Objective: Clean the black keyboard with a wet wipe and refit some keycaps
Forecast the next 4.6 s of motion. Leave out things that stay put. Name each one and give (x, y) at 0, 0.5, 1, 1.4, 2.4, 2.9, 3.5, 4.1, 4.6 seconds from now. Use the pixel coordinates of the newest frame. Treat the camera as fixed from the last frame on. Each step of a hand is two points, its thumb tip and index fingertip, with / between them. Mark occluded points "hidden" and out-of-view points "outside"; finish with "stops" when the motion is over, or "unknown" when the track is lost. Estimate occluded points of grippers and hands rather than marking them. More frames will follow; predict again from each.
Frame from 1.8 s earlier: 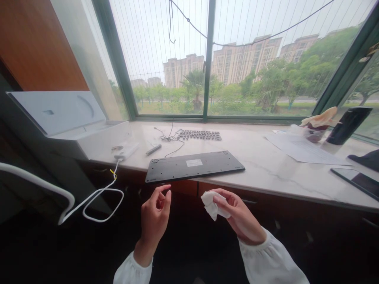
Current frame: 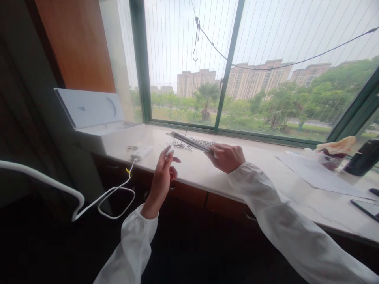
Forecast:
black keyboard: (194, 144) (228, 130) (222, 167) (219, 177) (220, 170) (220, 171) (224, 172) stops
white wet wipe: hidden hidden hidden (250, 189) hidden hidden hidden (256, 157) (257, 157)
left hand: (171, 154)/(171, 147) (181, 171)/(187, 175) (174, 175)/(177, 176) (174, 177)/(178, 178) (186, 155)/(182, 162) (186, 154)/(181, 160) (187, 148)/(183, 148) (202, 141)/(195, 142) (248, 224)/(257, 234)
right hand: (206, 152)/(209, 152) (248, 111)/(241, 120) (245, 158)/(242, 158) (243, 172)/(244, 178) (261, 175)/(268, 189) (256, 178)/(268, 187) (251, 153)/(256, 158) stops

